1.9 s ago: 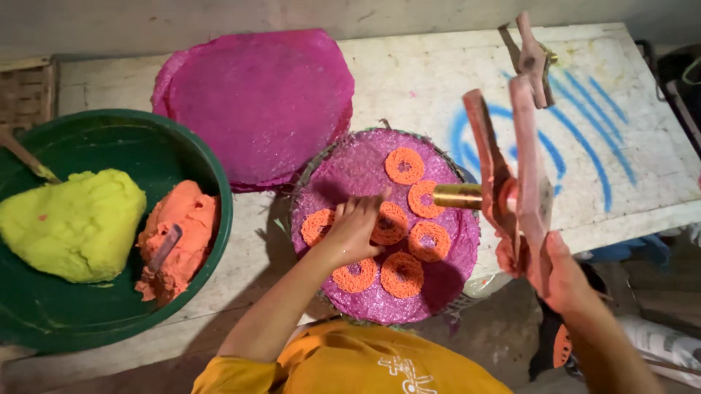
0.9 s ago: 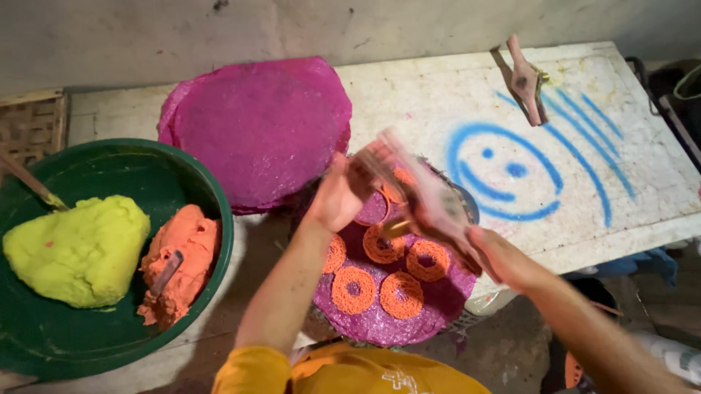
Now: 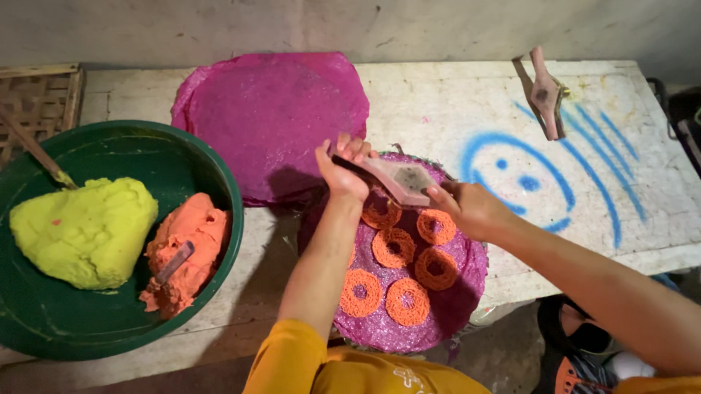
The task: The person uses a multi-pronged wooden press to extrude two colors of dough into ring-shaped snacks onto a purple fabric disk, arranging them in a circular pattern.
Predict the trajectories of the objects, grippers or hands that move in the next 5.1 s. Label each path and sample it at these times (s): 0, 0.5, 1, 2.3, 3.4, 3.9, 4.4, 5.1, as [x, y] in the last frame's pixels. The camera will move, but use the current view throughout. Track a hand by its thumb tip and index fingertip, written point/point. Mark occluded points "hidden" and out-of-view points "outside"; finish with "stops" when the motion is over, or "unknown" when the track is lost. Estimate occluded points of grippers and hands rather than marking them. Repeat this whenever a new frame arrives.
wooden press with brass barrel, orange-stained: [403, 183] [394, 192] [515, 203] [409, 280] [56, 352] outside outside [21, 286]
thin orange ring mold: [380, 210] [380, 210] [383, 203] [339, 197] stops
wooden spatula with orange dough: [174, 263] [174, 263] [174, 263] [174, 263] hidden hidden [217, 206] [238, 234]
left hand: [328, 140]/[340, 154] [317, 142]/[333, 153] [377, 233]/[388, 170] [383, 309]/[402, 251] outside/[79, 389] [16, 299]/outside [27, 288]/outside [64, 279]/[2, 274]
right hand: [430, 190]/[437, 193] [419, 196]/[419, 213] [553, 243]/[506, 256] [431, 316]/[431, 282] [116, 252]/[69, 250] [174, 274]/[152, 263] [233, 213]/[185, 218] [220, 266]/[194, 253]

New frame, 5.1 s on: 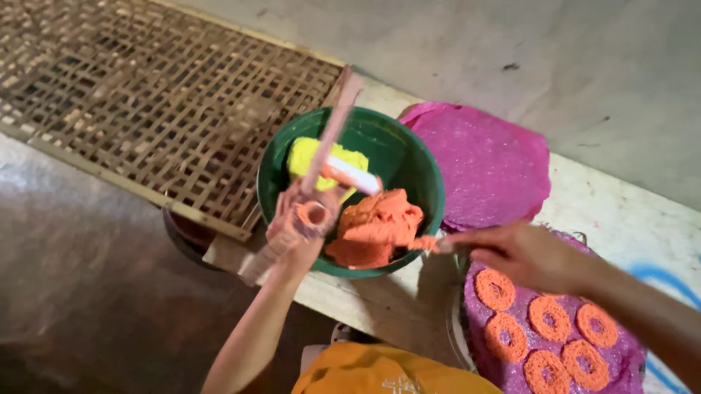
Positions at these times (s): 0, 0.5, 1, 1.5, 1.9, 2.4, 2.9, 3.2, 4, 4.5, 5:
wooden press with brass barrel, orange-stained: [312, 202] [376, 233] [363, 203] [334, 168] [324, 164] [480, 272] outside [633, 393] [638, 368] [601, 361] [566, 320]
round tray lined with purple fabric: [551, 323] [551, 323] [551, 323] [551, 323] [551, 323] [551, 323] [551, 323] [551, 323] [568, 350] [567, 342] [567, 342]
wooden spatula with orange dough: [440, 244] [445, 252] [471, 249] [384, 232] [374, 222] [374, 248] stops
left hand: [333, 211]/[311, 189] [382, 263]/[383, 234] [376, 223]/[364, 189] [352, 190]/[335, 158] [336, 171]/[323, 153] [440, 313]/[457, 293] outside outside [485, 347]/[466, 317] [511, 256]/[577, 249] [485, 230]/[504, 243]
right hand: [469, 259]/[442, 240] [439, 277]/[411, 250] [444, 256]/[430, 231] [407, 259]/[401, 232] [407, 248]/[398, 224] [602, 259]/[569, 186] outside outside/[639, 382] outside/[623, 393] [636, 393]/outside [607, 343]/[590, 385]

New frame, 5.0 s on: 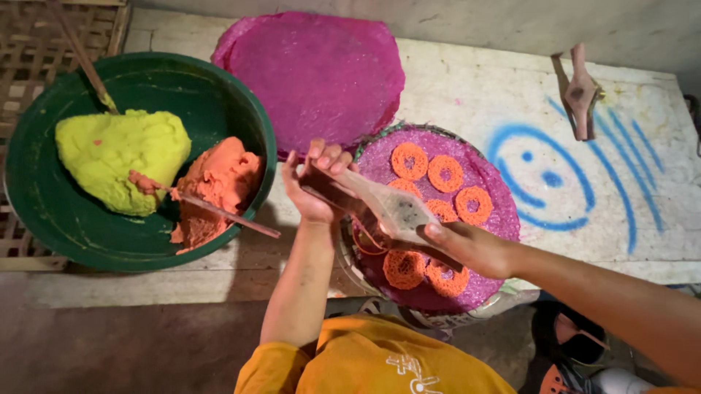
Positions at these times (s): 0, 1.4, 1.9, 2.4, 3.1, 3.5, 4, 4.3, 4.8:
wooden press with brass barrel, orange-stained: [394, 217] [508, 208] [456, 144] [304, 103] [306, 80] stops
wooden press with brass barrel, yellow-stained: [580, 92] [580, 92] [580, 92] [580, 92] [580, 92] [583, 85] [563, 30] [390, 261] [276, 332]
thin orange ring mold: [370, 235] [371, 233] [325, 250] [278, 255] [277, 237] stops
round tray lined with purple fabric: [430, 219] [430, 219] [430, 219] [430, 219] [428, 222] [410, 218] [414, 189] stops
left hand: [291, 154]/[313, 162] [372, 267]/[369, 200] [335, 281]/[311, 222] [291, 272]/[272, 235] [351, 264]/[342, 253] [328, 259]/[325, 245] [423, 252]/[399, 238] [407, 273]/[396, 224] [206, 377]/[249, 342]
right hand: [430, 225]/[436, 262] [548, 244]/[500, 252] [459, 181]/[440, 189] [325, 133]/[336, 104] [604, 131]/[636, 126] [589, 110]/[623, 95] [599, 79]/[585, 94] [501, 291]/[472, 259] [278, 390]/[294, 339]

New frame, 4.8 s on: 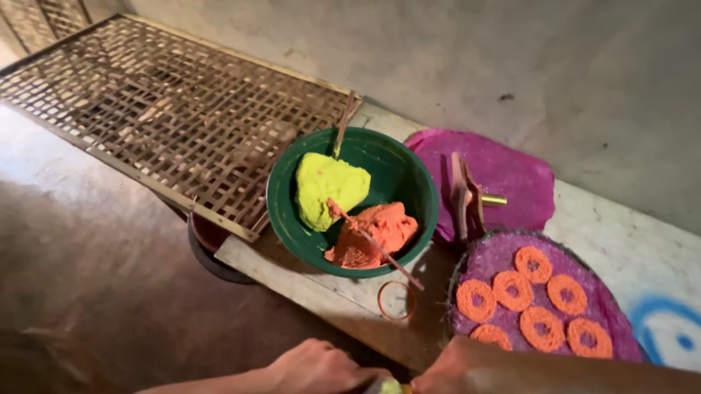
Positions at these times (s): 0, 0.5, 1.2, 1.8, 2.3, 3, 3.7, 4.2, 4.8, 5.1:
wooden press with brass barrel, yellow-stained: [389, 385] [350, 273] [253, 201] [297, 189] [284, 192] [291, 161] [326, 179] [311, 168] stops
wooden spatula with orange dough: [375, 244] [375, 244] [417, 196] stops
wooden spatula with yellow dough: [344, 124] [344, 124] [344, 124] [360, 114] [351, 141] [319, 205] [316, 162] [305, 126] [301, 148] [302, 131]
left hand: [350, 381]/[387, 373] [301, 318]/[353, 305] [271, 215]/[270, 210] [296, 188]/[289, 177] [291, 192]/[291, 186] [293, 162]/[289, 153] [309, 178]/[311, 144] [296, 158]/[290, 124] [294, 160]/[292, 129] [296, 157]/[298, 126]
right hand: outside/[464, 373] [432, 216]/[431, 224] [446, 196]/[453, 202] [342, 135]/[345, 128] [370, 150]/[370, 147] [326, 218]/[324, 206] [330, 182]/[334, 173] [337, 145]/[332, 127] [315, 163]/[312, 153] [329, 148]/[322, 130]

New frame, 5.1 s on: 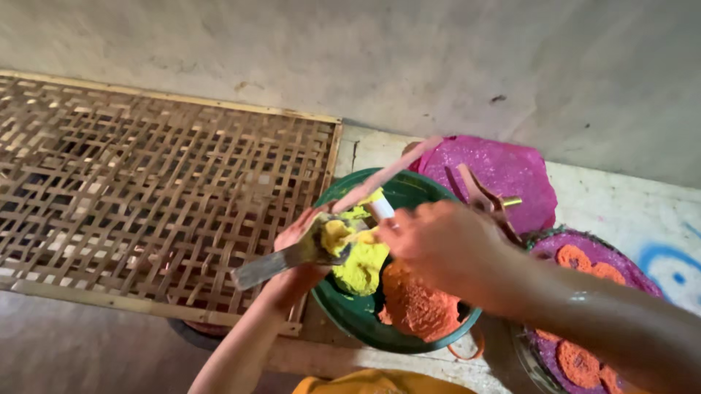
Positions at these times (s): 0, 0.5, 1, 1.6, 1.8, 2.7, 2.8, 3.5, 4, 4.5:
wooden press with brass barrel, yellow-stained: [329, 230] [314, 212] [306, 195] [328, 208] [473, 299] outside outside [634, 313] [612, 311] [671, 346]
wooden spatula with yellow dough: [375, 233] [352, 201] [355, 216] [372, 242] [396, 257] stops
left hand: [343, 243]/[335, 207] [327, 218]/[308, 201] [321, 216]/[301, 186] [345, 242]/[337, 226] [466, 361]/[466, 341] outside outside/[688, 370] [564, 255]/[587, 245] [524, 243]/[548, 249] [579, 269]/[605, 270]
right hand: [412, 244]/[390, 221] [392, 237]/[381, 212] [378, 247]/[374, 227] [386, 251]/[385, 249] [465, 259]/[459, 244] outside outside/[685, 382] [678, 333]/[633, 350] [650, 333]/[628, 365] outside

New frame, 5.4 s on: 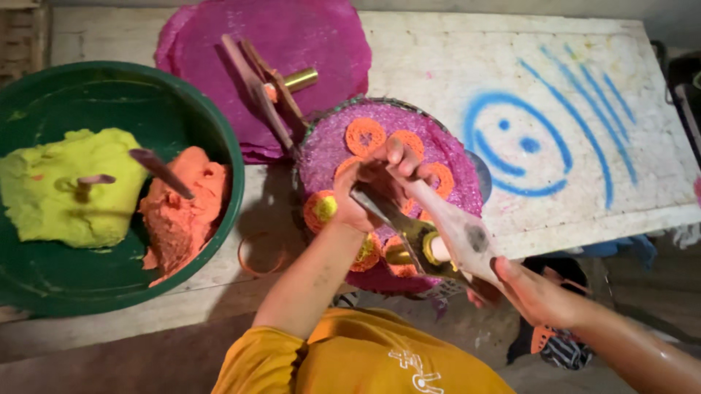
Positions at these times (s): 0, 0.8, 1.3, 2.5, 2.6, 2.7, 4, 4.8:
wooden press with brass barrel, yellow-stained: [449, 241] [450, 208] [436, 178] [390, 110] [395, 107] [394, 105] [435, 127] [469, 158]
left hand: [371, 153]/[388, 164] [371, 123]/[393, 133] [355, 102]/[374, 114] [288, 17]/[329, 18] [293, 9]/[336, 13] [307, 16]/[333, 35] [370, 56]/[384, 72] [415, 80]/[426, 99]
right hand: [502, 262]/[471, 285] [491, 232]/[463, 255] [466, 198]/[461, 233] [429, 135]/[420, 169] [435, 126]/[422, 164] [432, 119]/[426, 163] [461, 142]/[455, 156] [497, 172]/[488, 182]

